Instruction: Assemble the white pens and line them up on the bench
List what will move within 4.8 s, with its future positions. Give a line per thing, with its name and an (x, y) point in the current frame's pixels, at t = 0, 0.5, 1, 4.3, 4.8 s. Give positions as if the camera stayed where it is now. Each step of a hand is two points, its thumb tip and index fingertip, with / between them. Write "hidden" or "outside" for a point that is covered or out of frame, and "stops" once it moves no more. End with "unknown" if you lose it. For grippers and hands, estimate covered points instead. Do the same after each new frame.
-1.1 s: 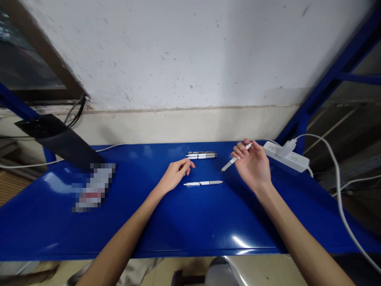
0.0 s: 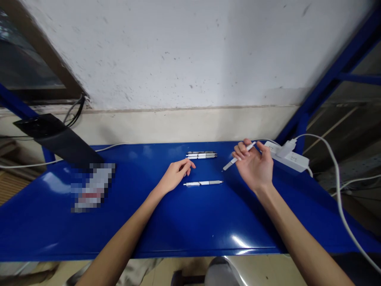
white pen: (239, 156) (210, 163) (204, 168) (202, 179) (202, 179)
left hand: (192, 162)/(195, 169) (199, 169)/(200, 162) (199, 168)/(199, 166) unknown
right hand: (256, 140)/(251, 146) (212, 165)/(208, 161) (209, 169)/(205, 167) (214, 160)/(214, 163) (219, 156)/(218, 159)

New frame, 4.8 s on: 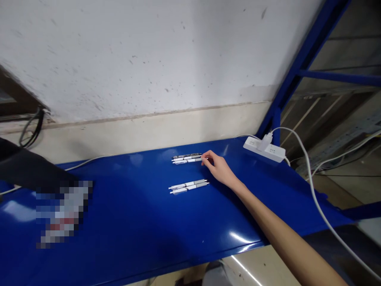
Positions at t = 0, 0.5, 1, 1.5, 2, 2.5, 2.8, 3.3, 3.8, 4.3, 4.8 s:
white pen with gray grip: (188, 160) (188, 160) (191, 161) (188, 162) (187, 162) (188, 164) (188, 165) (187, 165) (185, 163) (178, 161) (180, 163)
right hand: (202, 158)/(202, 161) (204, 153)/(206, 157) (200, 158)/(198, 162) (193, 159)/(196, 166) (193, 161)/(192, 163) (192, 165)/(190, 162) (192, 165)/(191, 164) (192, 164)/(192, 163) (197, 158)/(194, 159) (202, 154)/(200, 153) (199, 156)/(199, 160)

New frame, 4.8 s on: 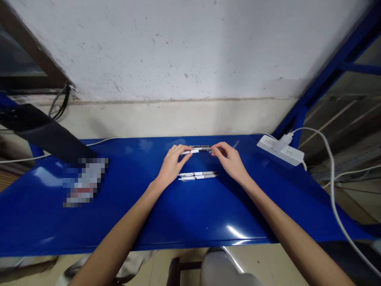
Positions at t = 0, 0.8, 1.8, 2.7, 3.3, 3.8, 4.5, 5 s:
thin pen refill: (205, 149) (210, 143) stops
gray pen grip section: (214, 151) (220, 149) (221, 148) (221, 148) (224, 151) stops
right hand: (213, 147)/(211, 151) (222, 141)/(221, 148) (221, 142)/(219, 142) (222, 141)/(220, 146) (225, 139)/(222, 150) (228, 136)/(223, 152) (227, 136)/(223, 151) (224, 138)/(222, 152)

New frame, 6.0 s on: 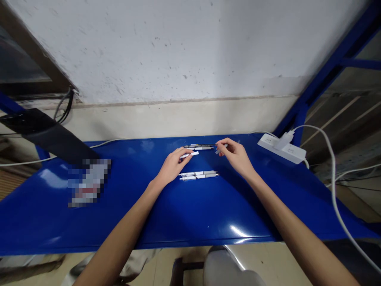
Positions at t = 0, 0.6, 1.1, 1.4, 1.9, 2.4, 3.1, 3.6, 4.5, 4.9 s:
white pen with gray grip: (190, 153) (190, 153) (190, 152) (190, 151) (193, 154) (192, 154) (191, 153) (192, 154) (192, 154) (198, 155)
gray pen grip section: (220, 150) (220, 151) (225, 153) (226, 153) (215, 157) (219, 153) (221, 145) (220, 146) (218, 147) (211, 152)
right hand: (218, 145)/(216, 147) (219, 144)/(217, 148) (223, 139)/(222, 151) (223, 139)/(222, 151) (211, 151)/(211, 155) (219, 144)/(214, 150) (218, 145)/(216, 144) (216, 146)/(216, 145) (215, 147)/(213, 147) (207, 155)/(206, 153)

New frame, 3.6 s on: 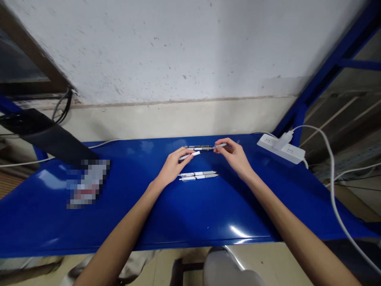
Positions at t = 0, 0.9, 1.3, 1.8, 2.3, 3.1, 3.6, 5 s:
white pen with gray grip: (192, 154) (192, 154) (198, 156) (199, 158) (199, 157) (198, 157) (199, 158) (202, 156)
gray pen grip section: (220, 146) (218, 147) (211, 153) hidden hidden hidden hidden hidden
left hand: (193, 155)/(197, 153) (192, 155)/(197, 154) (196, 158)/(200, 156) (198, 159)/(201, 158) (197, 159)/(200, 157) (197, 159)/(200, 157) (197, 161)/(201, 158) (199, 159)/(204, 165)
right hand: (216, 146)/(216, 145) (214, 148)/(213, 147) (206, 155)/(206, 153) (211, 151)/(208, 153) (214, 152)/(210, 150) (213, 153)/(209, 151) (210, 153)/(207, 154) (207, 150)/(204, 152)

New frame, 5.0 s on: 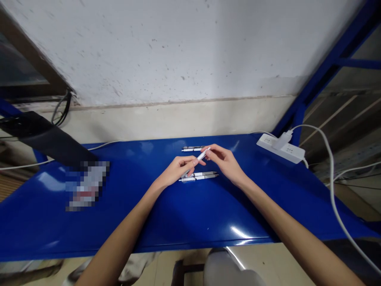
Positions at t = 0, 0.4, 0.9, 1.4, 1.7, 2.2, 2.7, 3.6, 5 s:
white pen with gray grip: (201, 156) (231, 149) (230, 150) (232, 150) (231, 150) (235, 147) (234, 148) (219, 142) (197, 160)
left hand: (198, 160)/(204, 166) (189, 150)/(195, 157) (189, 151)/(194, 157) (190, 152)/(195, 158) (190, 153)/(195, 158) (190, 153)/(195, 158) (190, 153)/(195, 159) (193, 155)/(196, 158) (188, 164)/(189, 163)
right hand: (206, 151)/(203, 153) (243, 129)/(236, 136) (246, 129)/(242, 138) (247, 130)/(246, 133) (247, 132)/(248, 132) (252, 129)/(250, 132) (249, 131)/(250, 133) (217, 146)/(217, 137) (208, 158)/(206, 160)

